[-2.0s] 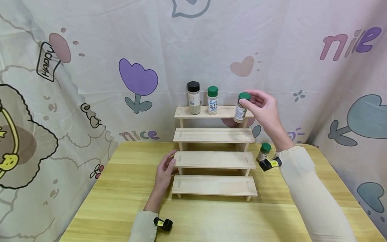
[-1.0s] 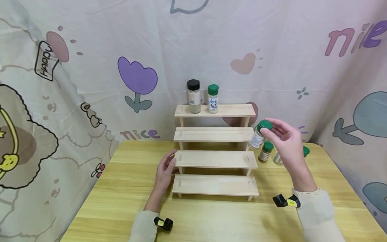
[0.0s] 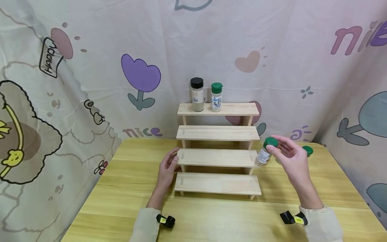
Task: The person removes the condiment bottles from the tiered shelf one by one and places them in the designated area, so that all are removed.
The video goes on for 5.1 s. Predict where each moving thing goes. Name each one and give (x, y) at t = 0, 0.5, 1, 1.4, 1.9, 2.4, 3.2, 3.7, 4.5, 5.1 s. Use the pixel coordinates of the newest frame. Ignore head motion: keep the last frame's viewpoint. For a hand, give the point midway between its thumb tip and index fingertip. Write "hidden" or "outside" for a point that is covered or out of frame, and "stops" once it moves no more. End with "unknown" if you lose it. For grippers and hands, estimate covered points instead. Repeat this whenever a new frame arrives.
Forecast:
small green-capped spice bottle: (266, 151) (272, 154) (275, 159) (273, 161) (269, 165) stops
right hand: (268, 143) (277, 148) (279, 152) (276, 156) (272, 159) (271, 160) (277, 152) (266, 139) (246, 114) (232, 97)

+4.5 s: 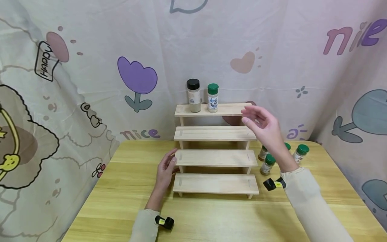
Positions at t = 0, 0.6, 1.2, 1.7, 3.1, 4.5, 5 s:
green-capped bottle with blue and white label: (213, 97) (213, 97) (213, 97) (213, 98) (224, 108) (255, 141) (267, 155)
right hand: (242, 114) (228, 98) (218, 87) (208, 85) (220, 95) (257, 132) (270, 147)

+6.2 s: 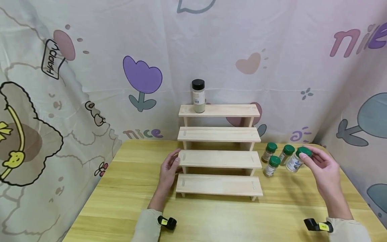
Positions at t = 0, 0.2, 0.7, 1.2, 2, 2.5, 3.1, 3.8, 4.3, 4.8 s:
green-capped bottle with blue and white label: (298, 159) (298, 162) (292, 166) (289, 167) stops
right hand: (301, 153) (300, 156) (293, 159) (291, 163) (293, 161) (305, 155) (290, 150) (255, 128) (237, 110) (217, 88)

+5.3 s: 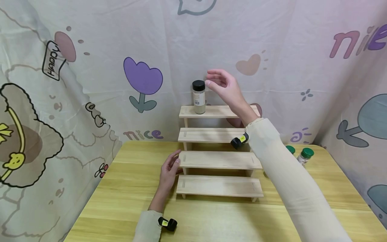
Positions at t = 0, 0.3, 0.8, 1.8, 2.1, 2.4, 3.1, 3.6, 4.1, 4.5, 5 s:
black-capped spice bottle: (199, 97) (199, 97) (199, 97) (206, 100) (212, 103) (221, 107) (243, 122) (264, 134) (297, 143) (315, 149) (317, 154)
right hand: (204, 76) (197, 77) (194, 82) (202, 86) (209, 89) (219, 92) (247, 108) (270, 122) (308, 132) (326, 139) (327, 145)

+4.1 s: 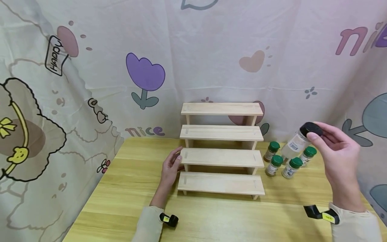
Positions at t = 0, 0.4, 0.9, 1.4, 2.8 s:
black-capped spice bottle: (300, 141) (318, 148) (320, 153) (317, 159) (311, 168)
right hand: (312, 131) (330, 138) (331, 144) (326, 151) (318, 163)

